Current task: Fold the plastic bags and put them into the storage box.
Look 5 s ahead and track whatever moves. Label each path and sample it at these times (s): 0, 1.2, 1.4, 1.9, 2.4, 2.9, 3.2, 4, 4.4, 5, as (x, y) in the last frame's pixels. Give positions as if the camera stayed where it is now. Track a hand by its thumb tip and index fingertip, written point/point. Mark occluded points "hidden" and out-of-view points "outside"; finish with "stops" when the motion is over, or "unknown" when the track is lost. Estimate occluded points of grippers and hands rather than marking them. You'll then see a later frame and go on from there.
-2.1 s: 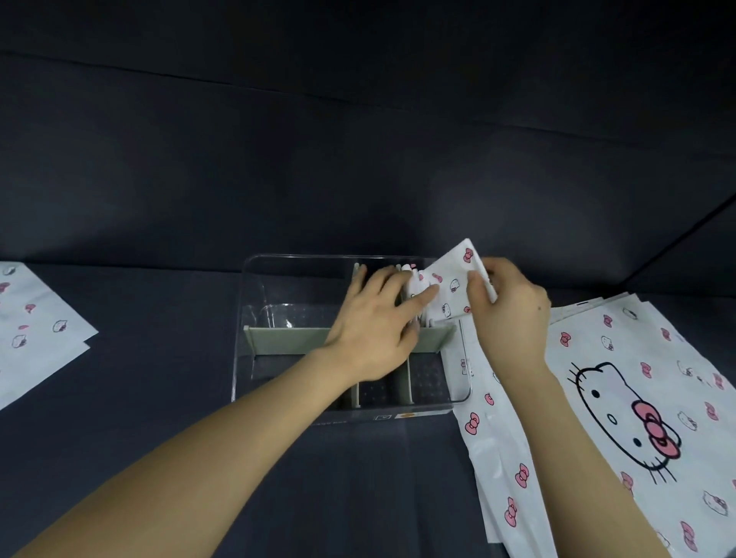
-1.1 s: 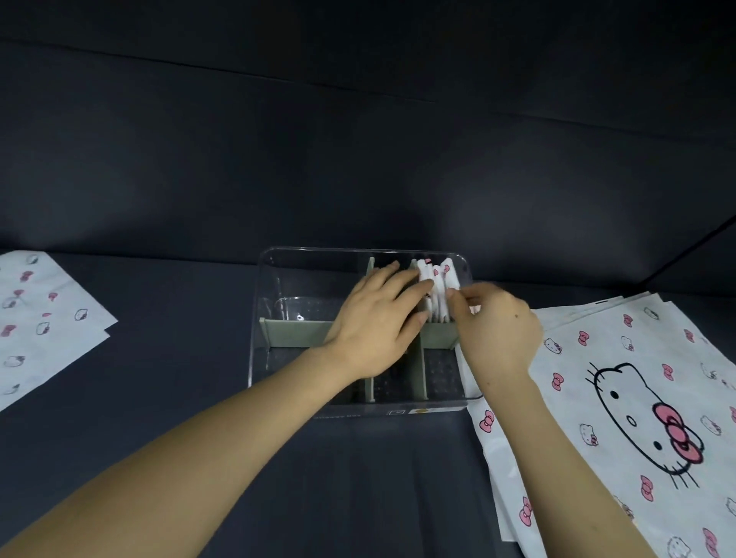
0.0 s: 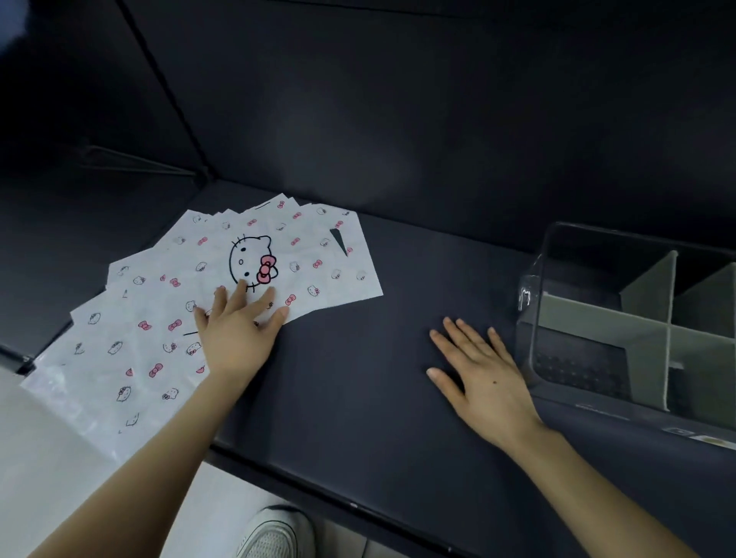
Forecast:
white Hello Kitty plastic bag: (255, 262) (385, 391) (380, 377) (375, 403) (370, 397) (369, 396) (368, 399) (374, 405) (379, 410) (384, 388)
left hand: (284, 307)/(274, 299) (315, 359)/(322, 387) (314, 356)/(321, 359) (310, 410)/(310, 359) (334, 410)/(344, 374) (357, 425)/(348, 368) (363, 431)/(349, 370) (339, 440)/(343, 379) (311, 380)/(302, 396) (303, 354)/(295, 353)
right hand: (430, 358)/(436, 342) (430, 300)/(404, 312) (474, 307)/(429, 323) (440, 358)/(439, 365) (425, 336)/(430, 342) (429, 334)/(438, 331) (381, 431)/(391, 385) (437, 434)/(437, 444) (436, 395)/(440, 403) (448, 363)/(477, 386)

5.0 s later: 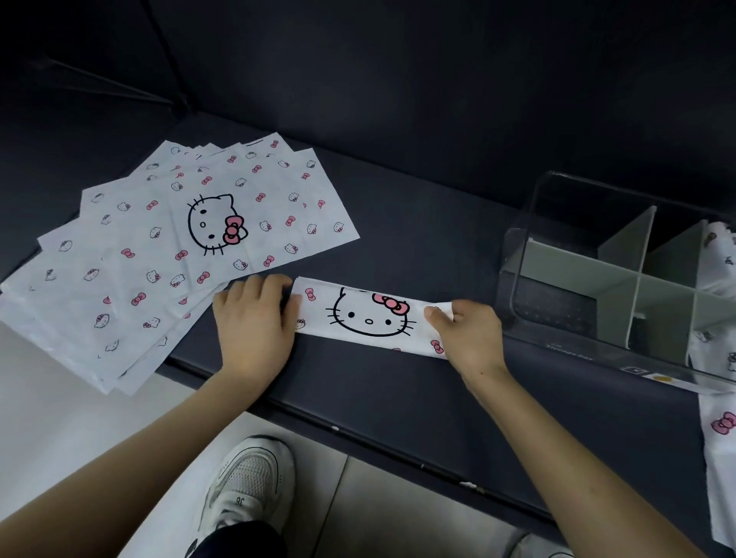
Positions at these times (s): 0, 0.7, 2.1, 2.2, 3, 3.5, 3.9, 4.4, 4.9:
white Hello Kitty plastic bag: (371, 316) (375, 319) (384, 328) (388, 329) (388, 306) (389, 306) (389, 309) (385, 313) (406, 324)
left hand: (289, 291)/(281, 291) (377, 328)/(358, 271) (379, 346)/(384, 317) (377, 383)/(396, 351) (367, 302)/(357, 339) (367, 293)/(359, 293) (381, 315)/(380, 288) (383, 321)/(370, 290) (402, 285)/(383, 262)
right hand: (431, 307)/(457, 326) (442, 299)/(446, 302) (423, 366)/(438, 368) (421, 366)/(438, 368) (410, 317)/(410, 333) (412, 308)/(413, 325) (411, 306)/(411, 323) (415, 328)/(427, 339) (434, 334)/(448, 331)

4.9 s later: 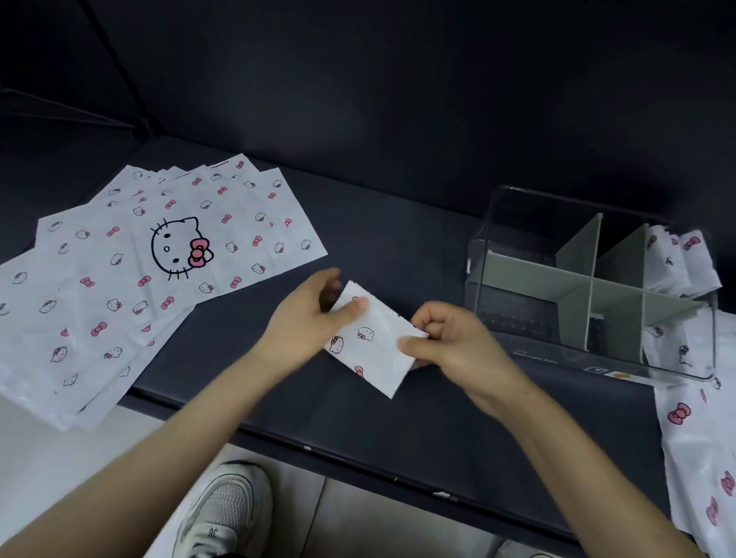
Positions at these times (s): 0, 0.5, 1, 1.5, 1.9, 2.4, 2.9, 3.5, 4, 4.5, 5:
white Hello Kitty plastic bag: (371, 338) (599, 318) outside outside (692, 259) (698, 259) stops
white Hello Kitty plastic bag: (182, 246) (182, 246) (182, 246) (182, 246) (182, 246) (182, 246) (181, 246) (263, 285) (307, 315) (317, 333) (316, 332)
left hand: (366, 299)/(349, 278) (574, 292)/(564, 292) (700, 274)/(729, 261) (678, 273)/(693, 259) (658, 277)/(684, 256) (544, 277)/(548, 262) (252, 271)/(220, 258) (264, 332)/(280, 319) (280, 360)/(294, 337) (268, 350)/(277, 363) (247, 330)/(247, 321)
right hand: (399, 346)/(411, 343) (622, 327)/(611, 310) outside outside (714, 262)/(687, 264) (674, 272)/(662, 264) (369, 326)/(374, 308) (345, 338)/(351, 301) (361, 354)/(382, 377) (411, 289)/(371, 303) (381, 335)/(398, 308)

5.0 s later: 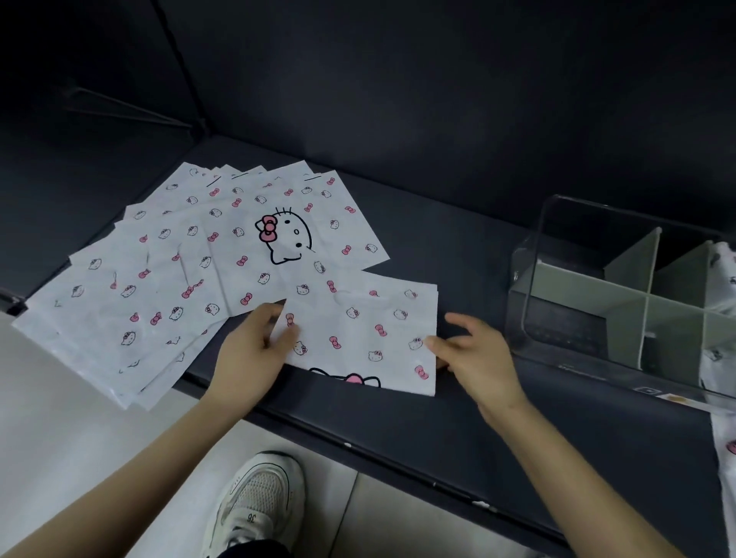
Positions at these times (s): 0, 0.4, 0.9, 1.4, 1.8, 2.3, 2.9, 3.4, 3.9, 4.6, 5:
white Hello Kitty plastic bag: (359, 331) (359, 344) (359, 344) (359, 344) (366, 348) (385, 361) (386, 349) (389, 347) (391, 350) (393, 359) (399, 364)
left hand: (295, 325)/(294, 317) (295, 357)/(303, 325) (348, 375)/(343, 331) (354, 383)/(344, 329) (357, 385)/(352, 331) (330, 384)/(342, 364) (334, 309)/(326, 316) (340, 314)/(317, 290) (392, 355)/(376, 314) (393, 370)/(388, 314) (395, 372)/(405, 318)
right hand: (424, 339)/(440, 312) (421, 356)/(427, 322) (426, 354)/(432, 324) (432, 395)/(439, 353) (403, 406)/(408, 394) (444, 389)/(446, 405) (452, 352)/(458, 371) (455, 353)/(463, 373) (455, 356)/(462, 344) (439, 373)/(454, 344) (435, 381)/(444, 383)

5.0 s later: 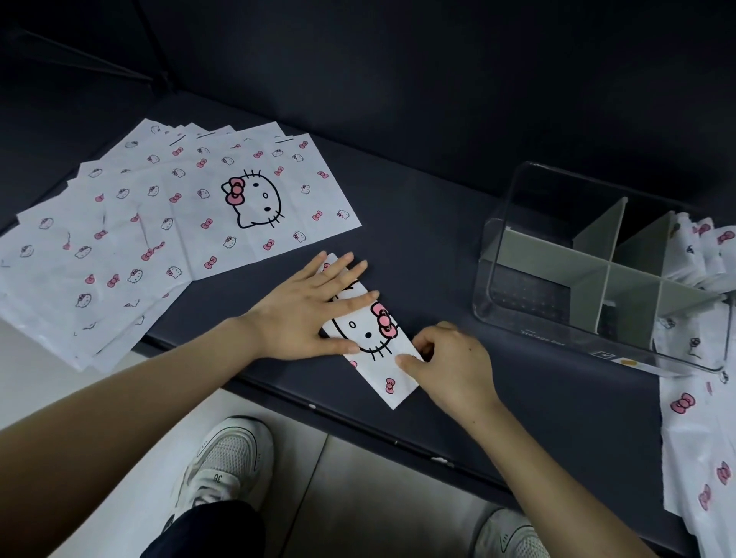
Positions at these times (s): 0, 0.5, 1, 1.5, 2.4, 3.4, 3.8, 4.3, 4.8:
white Hello Kitty plastic bag: (363, 328) (366, 324) (369, 305) (368, 307) (359, 326) (391, 330) (578, 279) outside outside
left hand: (362, 336)/(375, 285) (391, 373)/(399, 336) (363, 308)/(388, 316) (360, 309)/(375, 304) (364, 323)/(367, 295) (377, 296)/(369, 288) (513, 264)/(513, 270) (717, 259)/outside (692, 268)/(718, 250)
right hand: (401, 346)/(410, 348) (403, 352)/(412, 335) (387, 325)/(386, 319) (388, 324)/(389, 335) (381, 329)/(386, 332) (414, 348)/(425, 316) (570, 304)/(558, 292) outside outside

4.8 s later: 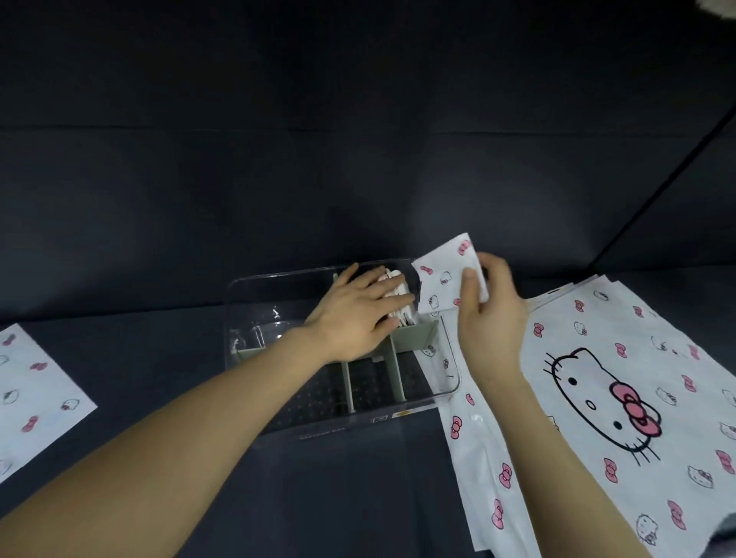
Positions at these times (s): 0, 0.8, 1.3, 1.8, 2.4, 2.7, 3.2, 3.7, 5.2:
white Hello Kitty plastic bag: (450, 275) (405, 294) (387, 305) hidden hidden hidden hidden hidden hidden
white Hello Kitty plastic bag: (29, 397) (29, 397) (29, 397) (17, 429) (163, 506) (180, 527) (177, 465) (153, 436) (156, 472)
left hand: (400, 313)/(416, 288) (366, 333)/(376, 302) (18, 463)/(1, 453) outside outside outside outside outside outside/(66, 510)
right hand: (472, 267)/(467, 259) (415, 289)/(419, 300) (151, 449)/(163, 412) (152, 471)/(186, 432) (132, 547)/(148, 530) outside (75, 441)/(95, 463) (144, 448)/(132, 473) outside/(129, 491)

